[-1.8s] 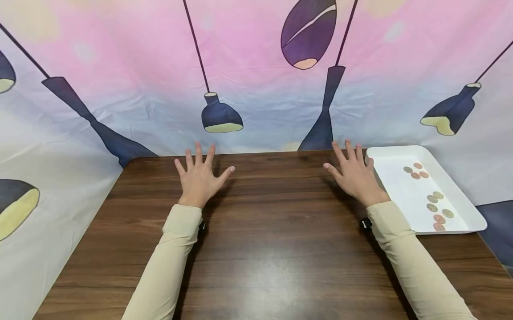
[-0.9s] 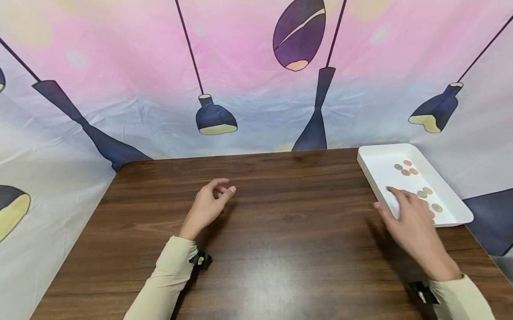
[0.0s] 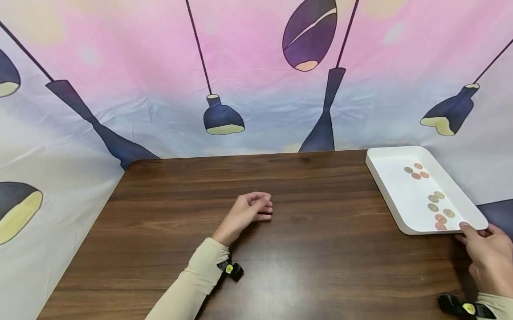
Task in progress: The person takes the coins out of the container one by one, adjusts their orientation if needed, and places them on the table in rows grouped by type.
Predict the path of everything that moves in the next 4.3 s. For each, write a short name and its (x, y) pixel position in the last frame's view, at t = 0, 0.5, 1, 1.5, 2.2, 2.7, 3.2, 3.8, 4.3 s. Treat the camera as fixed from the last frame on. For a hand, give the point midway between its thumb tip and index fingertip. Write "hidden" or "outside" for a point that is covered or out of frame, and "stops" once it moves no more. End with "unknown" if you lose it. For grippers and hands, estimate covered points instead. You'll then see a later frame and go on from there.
white plastic tray: (423, 190) (403, 190) (371, 194) (341, 197) (315, 183) (299, 178) (287, 175) (282, 174) (278, 171)
silver coin: (408, 170) (385, 168) (349, 174) (317, 180) (291, 173) (275, 172) (264, 171) (258, 170) (256, 167)
copper coin: (416, 176) (393, 173) (357, 177) (325, 180) (299, 172) (282, 170) (271, 168) (266, 167) (263, 165)
silver coin: (434, 199) (413, 195) (381, 191) (352, 188) (325, 174) (306, 170) (295, 167) (289, 165) (286, 162)
left hand: (264, 199) (272, 199) (280, 188) (276, 184) (261, 184) (244, 185) (235, 186) (230, 185) (228, 182)
right hand: (470, 222) (449, 215) unknown

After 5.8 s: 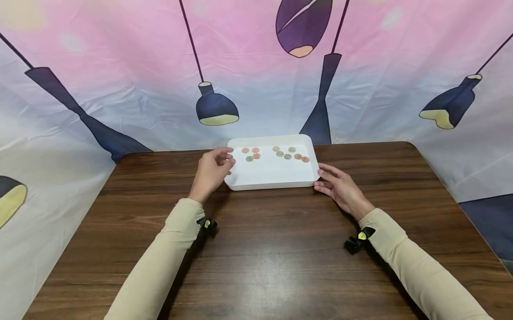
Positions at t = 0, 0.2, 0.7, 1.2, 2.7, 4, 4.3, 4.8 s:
silver coin: (249, 159) (249, 159) (250, 158) (250, 158) hidden (262, 164) (263, 165) (259, 159)

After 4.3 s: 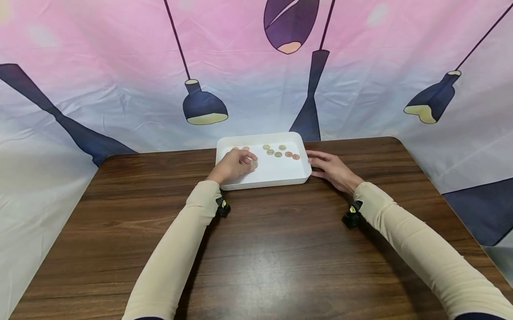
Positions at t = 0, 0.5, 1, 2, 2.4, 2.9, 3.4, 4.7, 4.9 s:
silver coin: (253, 164) (249, 158) (235, 177) (219, 199) (216, 199) (219, 200) (224, 203) stops
left hand: (248, 164) (243, 157) (228, 176) (210, 199) (207, 197) (207, 194) (211, 195) (237, 159) (241, 160)

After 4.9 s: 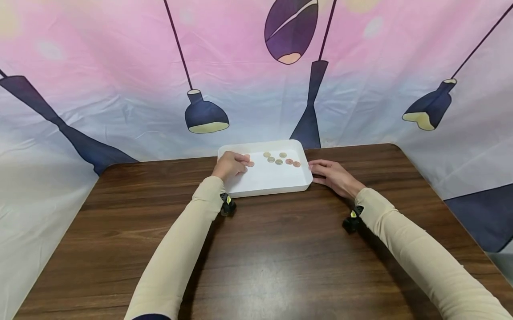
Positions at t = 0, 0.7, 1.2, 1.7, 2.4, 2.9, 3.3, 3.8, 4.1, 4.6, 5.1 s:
copper coin: (251, 164) (261, 169) (261, 169) (261, 169) (261, 169) (261, 170) (254, 168) (242, 176) (237, 189) (238, 205) (219, 220)
left hand: (242, 166) (254, 168) (255, 170) (255, 171) (256, 169) (256, 169) (249, 167) (237, 178) (231, 191) (231, 208) (213, 222)

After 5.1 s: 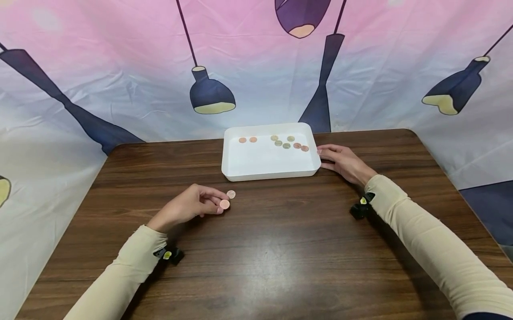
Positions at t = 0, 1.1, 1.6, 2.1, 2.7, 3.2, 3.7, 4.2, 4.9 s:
copper coin: (224, 204) (225, 216) stops
silver coin: (278, 143) (278, 143) (278, 143) (278, 143) (278, 143) (278, 143) (278, 143) (266, 152) (266, 153)
left hand: (218, 206) (218, 218) (217, 218) (221, 198) (246, 146) (258, 138) (263, 143) (255, 150) (262, 151)

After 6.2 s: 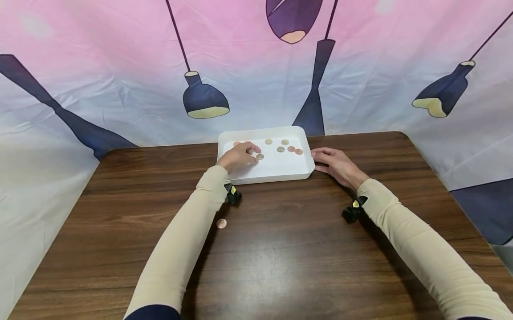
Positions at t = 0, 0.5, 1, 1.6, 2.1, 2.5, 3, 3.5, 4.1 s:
silver coin: (260, 156) (260, 157) (258, 157) (258, 160) (254, 157) (245, 158) (241, 174) (238, 188) (237, 195)
left hand: (253, 158) (254, 157) (252, 158) (254, 161) (249, 157) (241, 159) (237, 176) (231, 188) (229, 193)

